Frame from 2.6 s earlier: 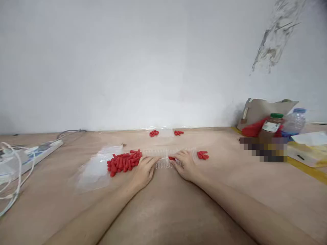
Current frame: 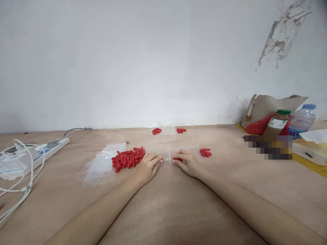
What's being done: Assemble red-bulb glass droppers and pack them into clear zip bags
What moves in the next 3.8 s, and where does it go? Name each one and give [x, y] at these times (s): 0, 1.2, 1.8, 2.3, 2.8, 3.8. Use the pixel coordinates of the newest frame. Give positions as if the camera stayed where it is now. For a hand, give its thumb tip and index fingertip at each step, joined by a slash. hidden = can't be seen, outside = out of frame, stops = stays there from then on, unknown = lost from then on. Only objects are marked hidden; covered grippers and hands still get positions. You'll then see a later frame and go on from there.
red rubber bulb: [176, 160] [176, 160] [176, 160] [176, 162] [175, 163] [195, 141]
clear glass dropper tube: [167, 160] [167, 161] [167, 161] [167, 163] [167, 164] [198, 151]
left hand: [161, 161]/[164, 159] [163, 163]/[165, 164] [163, 164]/[165, 166] [163, 165]/[166, 164] [164, 166]/[168, 166] [159, 163]/[162, 158]
right hand: [174, 161]/[171, 160] [175, 163]/[172, 162] [174, 163]/[172, 162] [173, 165]/[171, 164] [172, 166]/[171, 166] [192, 144]/[192, 143]

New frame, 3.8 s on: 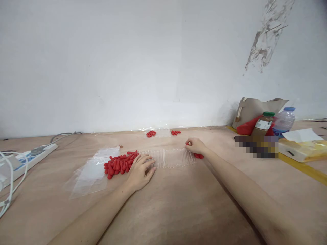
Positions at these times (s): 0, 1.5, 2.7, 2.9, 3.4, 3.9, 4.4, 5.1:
red rubber bulb: hidden [189, 145] [169, 165] [170, 165] [170, 167] [170, 168] [167, 168] [199, 139]
clear glass dropper tube: hidden [162, 151] [161, 165] [162, 165] [162, 167] [162, 168] [161, 169] [200, 152]
left hand: [154, 167]/[157, 162] [159, 152]/[158, 154] [152, 168]/[162, 165] [153, 169]/[162, 166] [153, 170]/[163, 167] [155, 170]/[163, 168] [157, 170]/[163, 169] [158, 168]/[161, 164]
right hand: [186, 147]/[187, 146] [188, 143]/[188, 145] [170, 167]/[165, 166] [170, 167]/[166, 167] [170, 168]/[166, 168] [169, 170]/[165, 169] [167, 171]/[162, 170] [196, 138]/[195, 137]

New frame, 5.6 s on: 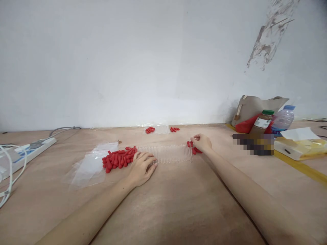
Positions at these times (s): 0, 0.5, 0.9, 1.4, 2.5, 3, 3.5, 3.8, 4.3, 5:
red rubber bulb: hidden [197, 148] [197, 139] [188, 138] [180, 145] [173, 161] [171, 167] [170, 168] [169, 171] [170, 174]
clear glass dropper tube: hidden hidden hidden hidden [156, 158] [156, 168] [159, 169] [160, 169] [161, 171] [162, 174]
left hand: [155, 164]/[158, 161] [155, 163]/[157, 162] [157, 156]/[155, 151] [161, 167]/[161, 146] [165, 160]/[156, 163] [153, 171]/[150, 173] [159, 170]/[157, 172] [160, 170]/[158, 172] [160, 173]/[158, 176] [160, 175]/[160, 180]
right hand: [192, 139]/[194, 138] [196, 150]/[196, 149] [197, 141]/[197, 139] [189, 140]/[184, 138] [179, 148]/[178, 145] [173, 163]/[174, 162] [171, 169]/[168, 169] [171, 171]/[167, 166] [169, 174]/[165, 173] [170, 175]/[166, 175]

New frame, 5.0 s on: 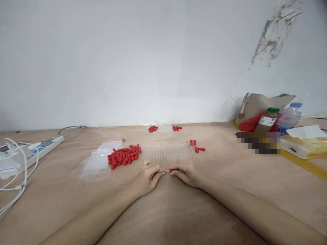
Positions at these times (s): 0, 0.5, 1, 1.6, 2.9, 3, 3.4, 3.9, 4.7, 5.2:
red rubber bulb: [173, 170] [172, 169] [178, 157] [190, 137] [186, 141] stops
clear glass dropper tube: [165, 171] [165, 171] [167, 161] [189, 148] [190, 150] stops
red rubber bulb: [202, 149] [202, 149] [202, 149] hidden [204, 142] [202, 143] [200, 142] [172, 157] [172, 162] [172, 165]
clear glass dropper tube: hidden hidden hidden hidden hidden hidden [163, 143] [162, 158] [163, 163] [165, 164]
left hand: [163, 172]/[163, 176] [164, 171]/[163, 178] [161, 166]/[163, 166] [163, 171]/[166, 171] [166, 143]/[161, 143] unknown
right hand: [173, 172]/[169, 172] [171, 173]/[169, 172] [175, 161]/[172, 158] [189, 139]/[186, 136] [202, 144]/[204, 144] [201, 145]/[202, 142] [198, 143]/[197, 142] [173, 160]/[167, 158] [172, 163]/[166, 162] [171, 167]/[167, 166]

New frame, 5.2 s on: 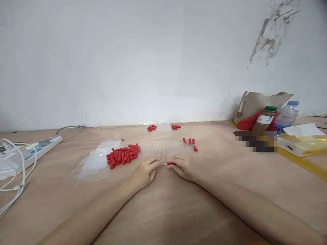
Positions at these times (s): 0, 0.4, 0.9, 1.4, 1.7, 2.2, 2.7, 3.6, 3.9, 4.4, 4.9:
red rubber bulb: [170, 164] [170, 164] [173, 155] [194, 133] [188, 136] [188, 140] stops
clear glass dropper tube: [163, 163] [163, 164] [165, 160] [194, 145] [190, 147] stops
red rubber bulb: [196, 149] [196, 149] [196, 149] [196, 149] [196, 149] [197, 148] [201, 149] [203, 145] [183, 140] [169, 160] [170, 162]
clear glass dropper tube: hidden hidden hidden hidden hidden hidden [167, 151] [162, 157] [161, 159] [161, 160] [163, 162]
left hand: [156, 166]/[166, 162] [161, 166]/[166, 164] [163, 166]/[167, 158] [163, 165]/[166, 159] [163, 165]/[165, 156] [160, 161]/[160, 155] [165, 144]/[161, 145] [159, 158]/[159, 159] [157, 162]/[161, 161] [157, 162]/[161, 161] [155, 164]/[163, 162]
right hand: [170, 166]/[166, 164] [169, 166]/[165, 164] [169, 158]/[168, 153] [190, 133]/[192, 134] [185, 137]/[186, 138] [195, 145]/[199, 145] [198, 150]/[199, 149] [202, 145]/[198, 142] [182, 144]/[180, 140] [170, 163]/[167, 161] [171, 163]/[166, 162]

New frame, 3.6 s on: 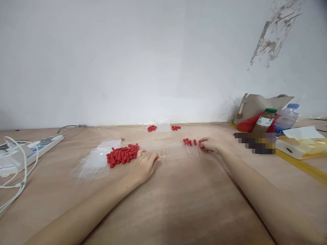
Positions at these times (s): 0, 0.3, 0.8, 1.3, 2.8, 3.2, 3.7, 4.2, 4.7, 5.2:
red rubber bulb: [202, 146] [182, 141] [168, 160] [168, 162] [177, 141] [199, 140] [202, 141] [197, 143] stops
clear glass dropper tube: [161, 157] [161, 159] [160, 160] [162, 162] [171, 152] [201, 150] stops
left hand: [158, 158]/[159, 159] [157, 162]/[160, 161] [156, 162]/[160, 161] [154, 164]/[163, 162] [160, 167]/[164, 155] [159, 164]/[162, 161] [159, 164]/[162, 162] [158, 165]/[161, 165] [159, 165]/[160, 166] [155, 161]/[154, 163]
right hand: [202, 147]/[197, 143] [182, 144]/[179, 141] [169, 163]/[167, 162] [170, 163]/[165, 163] [175, 144]/[176, 139] [197, 141]/[199, 140] [198, 141]/[199, 141] [196, 149]/[198, 151] [195, 150]/[200, 151] [196, 141]/[199, 145]

